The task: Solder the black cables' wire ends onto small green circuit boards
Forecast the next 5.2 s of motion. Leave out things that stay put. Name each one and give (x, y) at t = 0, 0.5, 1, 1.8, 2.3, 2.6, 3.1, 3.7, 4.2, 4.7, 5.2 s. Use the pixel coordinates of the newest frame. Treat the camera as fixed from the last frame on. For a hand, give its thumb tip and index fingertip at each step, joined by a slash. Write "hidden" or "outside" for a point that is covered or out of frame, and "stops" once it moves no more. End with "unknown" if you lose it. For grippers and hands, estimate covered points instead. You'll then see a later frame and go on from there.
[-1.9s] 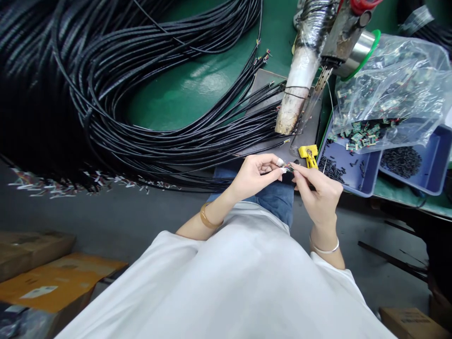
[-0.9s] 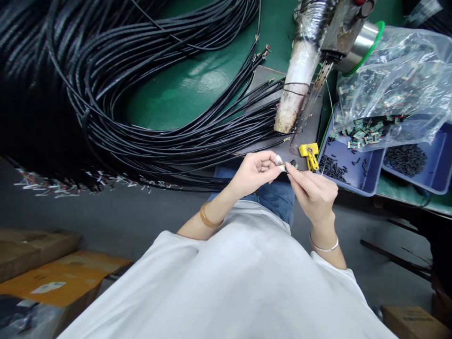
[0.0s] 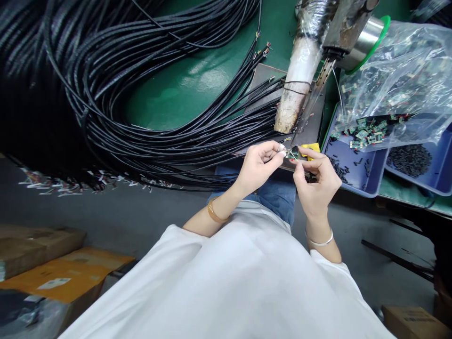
black cable with stripped ends: (269, 157) (270, 153) (270, 152) (270, 155) (271, 158) (270, 158) (269, 153) stops

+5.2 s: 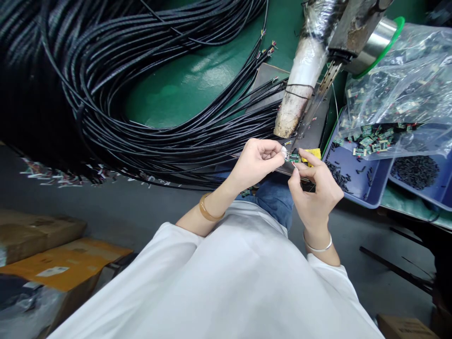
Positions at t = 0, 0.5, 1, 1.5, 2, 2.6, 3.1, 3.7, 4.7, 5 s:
small green circuit board: (294, 158) (295, 156) (295, 157) (295, 158) (291, 169) (288, 166) (292, 162) (294, 155) (281, 238) (292, 198)
black cable with stripped ends: (268, 154) (268, 155) (268, 156) (268, 157) (265, 164) (262, 166) (268, 166) (269, 162) (258, 208) (268, 197)
silver solder wire: (335, 102) (342, 100) (339, 99) (339, 101) (343, 101) (339, 102) (349, 97) (350, 95) (377, 167) (349, 102)
left hand: (286, 156)/(281, 166) (286, 158)/(284, 168) (284, 159)/(285, 167) (285, 159)/(286, 167) (287, 168)/(282, 168) (283, 169)/(280, 166) (281, 163)/(285, 166) (284, 157)/(288, 160) (265, 238)/(267, 239) (287, 207)/(281, 210)
right hand: (295, 171)/(296, 176) (296, 166)/(295, 169) (297, 167)/(295, 171) (297, 167)/(295, 172) (301, 169)/(298, 169) (315, 177)/(315, 167) (292, 168)/(293, 172) (295, 162)/(293, 166) (343, 215)/(341, 213) (339, 162)/(340, 162)

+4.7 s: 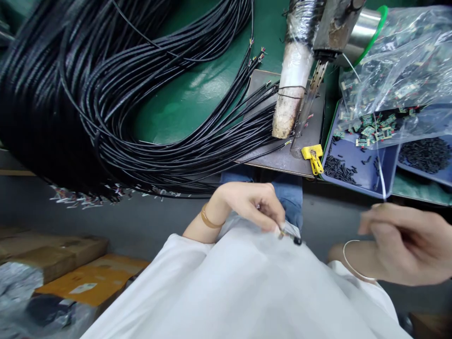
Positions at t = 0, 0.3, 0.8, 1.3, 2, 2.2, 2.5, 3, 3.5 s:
small green circuit board: (291, 236) (298, 196) (291, 163) (295, 163) (293, 181) (295, 176) (291, 167) (291, 155) (295, 149)
black cable with stripped ends: (265, 209) (275, 198) (268, 179) (272, 180) (274, 186) (270, 183) (268, 176) (269, 162) (270, 158)
silver solder wire: (378, 155) (344, 94) (339, 93) (336, 97) (336, 100) (339, 101) (350, 101) (341, 83) (341, 84)
left hand: (276, 237)/(278, 239) (295, 205)/(289, 209) (287, 180)/(288, 178) (287, 179)/(290, 177) (292, 190)/(291, 186) (290, 185)/(289, 184) (288, 176)/(286, 178) (286, 160)/(284, 169) (288, 154)/(287, 162)
right hand: (351, 207)/(349, 205) (342, 154)/(344, 154) (302, 179)/(298, 177) (298, 177)/(294, 179) (296, 173)/(300, 183) (299, 174)/(297, 175) (355, 187)/(350, 175) (299, 169)/(298, 173) (300, 164)/(298, 166)

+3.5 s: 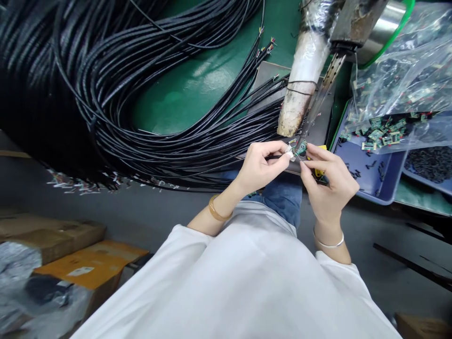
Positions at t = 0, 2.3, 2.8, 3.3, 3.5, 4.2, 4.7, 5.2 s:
long loose black cable: hidden (138, 4) (138, 4) (138, 4) (138, 4) (132, 27) outside (149, 0)

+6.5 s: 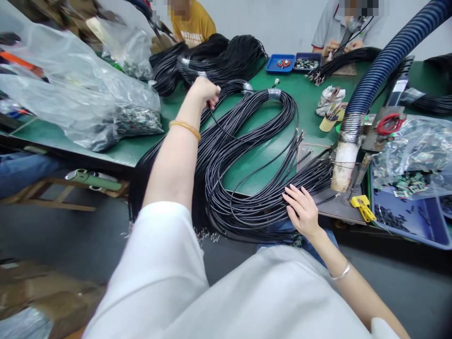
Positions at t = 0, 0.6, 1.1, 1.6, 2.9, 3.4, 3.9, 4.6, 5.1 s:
taped bundle of black cables: (152, 158) (152, 158) (152, 158) (152, 158) (152, 158) (183, 121) (186, 128) (192, 138) (194, 141)
right hand: (288, 208)/(282, 196) (287, 208)/(282, 196) (302, 231)/(296, 222) (287, 219)/(294, 196) (290, 191)/(296, 203) (285, 197)/(290, 205) (281, 198)/(287, 203) (284, 194)/(288, 201) (288, 187)/(289, 193)

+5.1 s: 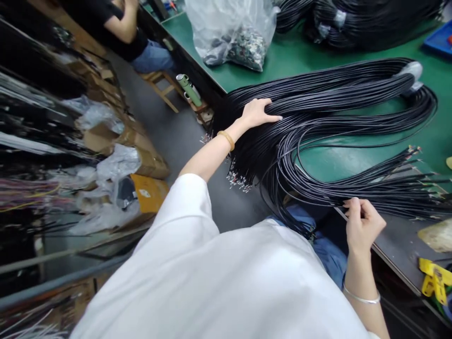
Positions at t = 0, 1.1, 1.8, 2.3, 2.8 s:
taped bundle of black cables: (290, 97) (321, 94) (300, 104) stops
black cable with stripped ends: hidden hidden (346, 220) (371, 213) (442, 317)
left hand: (282, 117)/(273, 104) (329, 122)/(312, 107) (329, 199)/(341, 176) (375, 215)/(372, 213) (436, 310)/(442, 299)
right hand: (355, 199)/(346, 205) (326, 222)/(323, 231) (361, 262)/(355, 263) outside outside

